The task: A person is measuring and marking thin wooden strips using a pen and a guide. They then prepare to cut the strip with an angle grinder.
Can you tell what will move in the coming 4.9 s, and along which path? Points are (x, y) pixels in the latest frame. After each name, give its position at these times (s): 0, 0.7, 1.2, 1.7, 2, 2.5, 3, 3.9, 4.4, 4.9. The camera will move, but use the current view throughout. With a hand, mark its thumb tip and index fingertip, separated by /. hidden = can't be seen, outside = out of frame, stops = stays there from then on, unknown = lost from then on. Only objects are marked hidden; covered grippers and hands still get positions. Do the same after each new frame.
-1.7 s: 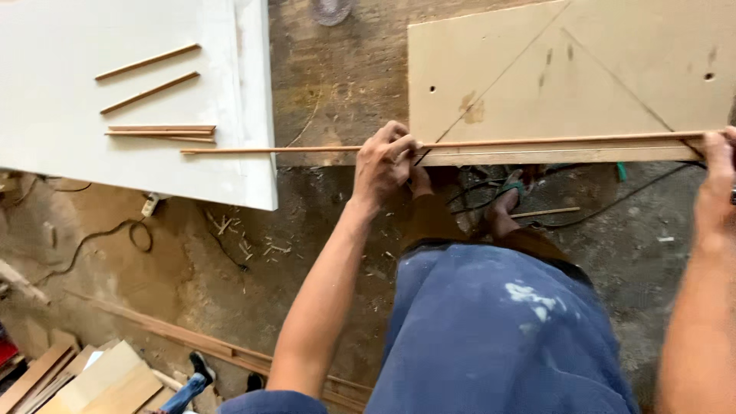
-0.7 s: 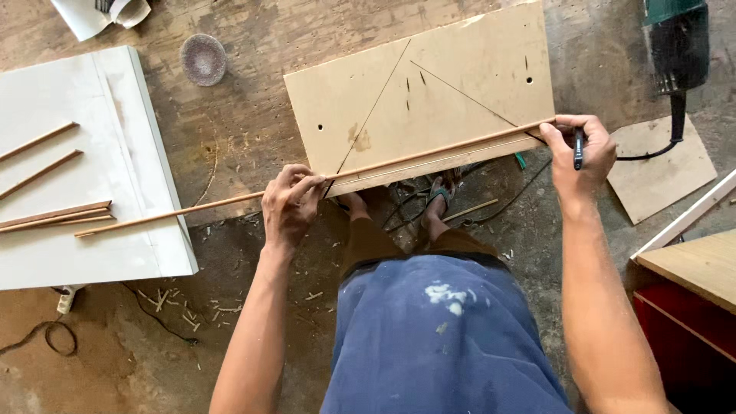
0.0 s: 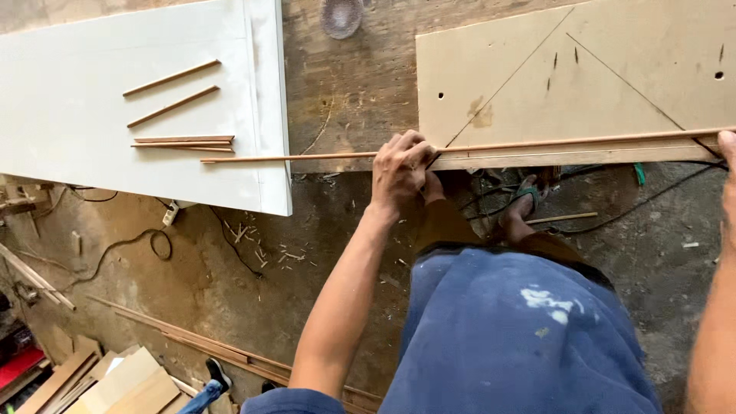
black pen: outside outside outside outside outside outside (553, 190) (510, 175) stops
left hand: (431, 152)/(431, 157) (432, 149)/(433, 155) (430, 149)/(432, 153) (421, 159)/(423, 159) (428, 152)/(422, 158) (428, 151)/(430, 156) (415, 153)/(423, 158) stops
right hand: (715, 133)/(714, 134) outside outside outside outside outside (518, 165)/(513, 158) (478, 160)/(486, 156) stops

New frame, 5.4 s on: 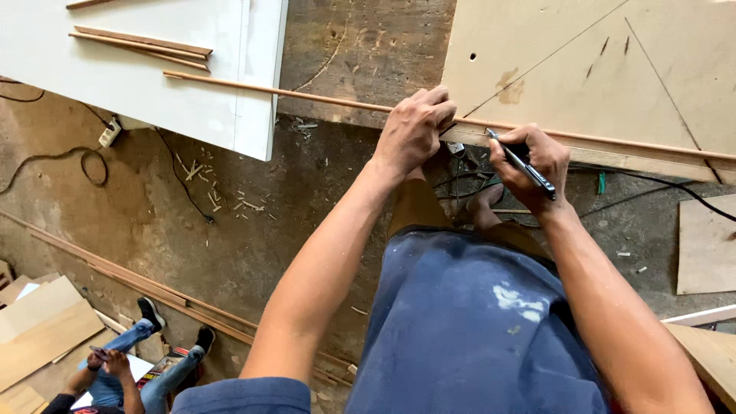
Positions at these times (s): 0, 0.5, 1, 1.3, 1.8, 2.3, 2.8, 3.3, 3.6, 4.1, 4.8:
long thin wooden strip: (458, 120) (449, 117) (460, 120) (459, 119) (460, 119) (460, 119) (462, 120) (455, 119) (465, 127) (520, 142) (557, 145)
black pen: (522, 164) (511, 165) (516, 165) (519, 164) (519, 164) (518, 165) (600, 178) outside outside stops
left hand: (437, 121)/(442, 125) (435, 124)/(438, 129) (440, 120)/(442, 129) (440, 119)/(442, 127) (438, 120)/(443, 126) (440, 121)/(443, 128) (440, 123)/(441, 128) (446, 117)/(450, 123) (444, 119)/(448, 126) (511, 137)/(510, 141) (567, 142)/(554, 147)
right hand: (495, 141)/(502, 142) (494, 144)/(501, 142) (496, 143)/(504, 140) (495, 142)/(505, 142) (496, 142)/(506, 143) (496, 143)/(505, 142) (580, 136)/(582, 140) outside (724, 157)/(728, 152) outside outside

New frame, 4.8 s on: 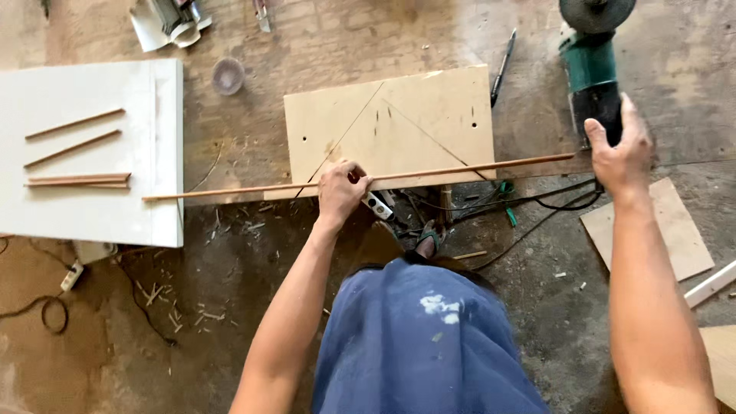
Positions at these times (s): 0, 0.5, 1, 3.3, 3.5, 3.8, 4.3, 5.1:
long thin wooden strip: (366, 179) (356, 180) (364, 181) (428, 178) (431, 177) (434, 176) stops
green and black angle grinder: (591, 67) (588, 66) (591, 68) hidden hidden hidden (635, 69) (635, 69)
left hand: (371, 176)/(365, 181) (363, 175)/(363, 178) (375, 179)/(363, 178) (453, 173)/(442, 172) (449, 173)/(439, 172) (450, 173)/(441, 174) (453, 171)/(441, 174) (445, 170)/(439, 173)

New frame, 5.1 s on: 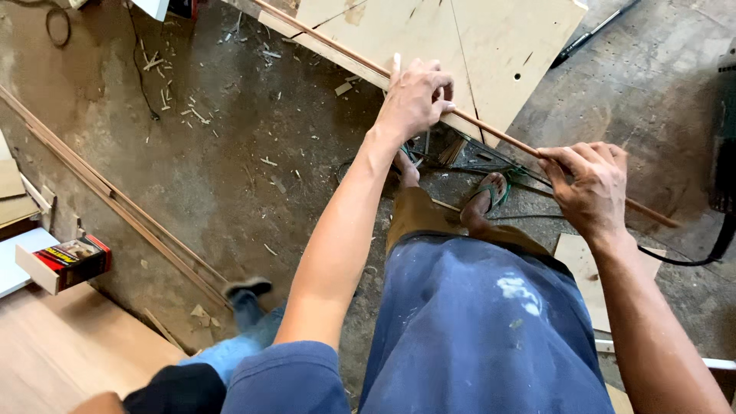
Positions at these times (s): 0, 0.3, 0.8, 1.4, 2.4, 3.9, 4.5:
left hand: (453, 106)/(445, 105) (454, 106)/(446, 103) (455, 109)/(448, 105) (455, 108)/(447, 104) (452, 127)/(449, 113) stops

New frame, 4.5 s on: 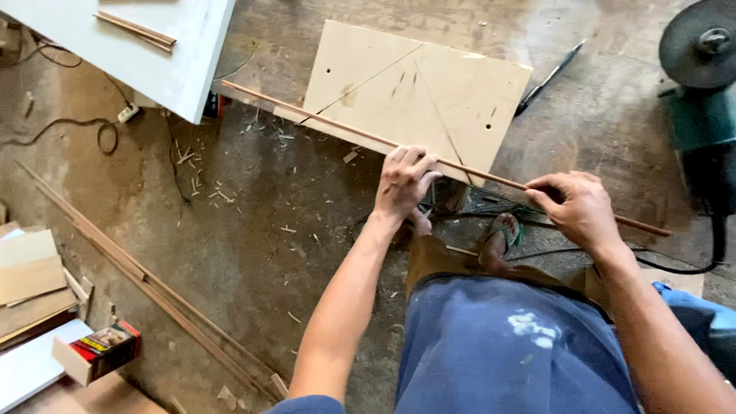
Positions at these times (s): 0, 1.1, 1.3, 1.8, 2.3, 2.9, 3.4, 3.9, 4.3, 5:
green and black angle grinder: (704, 118) (704, 118) (704, 118) (704, 118) (704, 118) (704, 111) (692, 109) (710, 158) outside outside
left hand: (440, 176)/(435, 162) (439, 174)/(436, 161) (439, 174)/(437, 161) (438, 175)/(436, 162) (438, 174)/(437, 163) (440, 179)/(436, 159) (442, 182)/(432, 155) (626, 288)/(613, 258) (719, 317)/(699, 303) (688, 337)/(686, 296)
right hand: (528, 191)/(528, 189) (530, 191)/(530, 189) (530, 191)/(529, 188) (529, 193)/(529, 190) outside (660, 124)/(710, 111) (656, 125)/(670, 138) unknown

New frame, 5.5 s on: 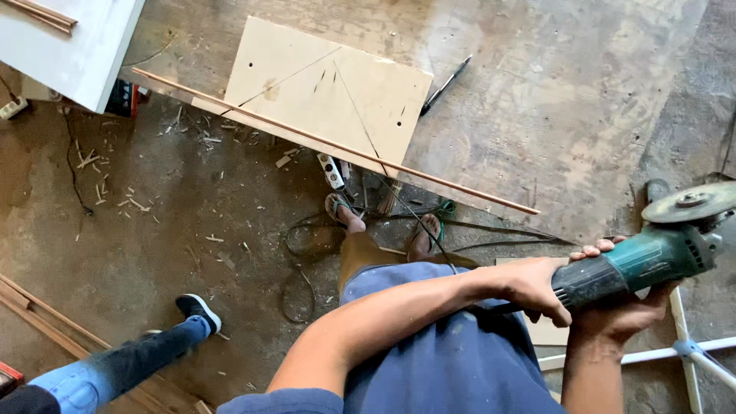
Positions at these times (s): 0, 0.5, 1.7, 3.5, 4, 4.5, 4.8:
long thin wooden strip: (336, 145) (336, 145) (335, 157) hidden hidden (317, 152) (326, 148)
green and black angle grinder: (650, 259) (603, 240) (573, 202) hidden hidden hidden (571, 188)
left hand: (566, 324)/(574, 288) (566, 306)/(561, 295) (349, 169)/(353, 156) unknown
right hand: (674, 277)/(625, 244) (626, 235)/(592, 226) (567, 210)/(548, 207) unknown

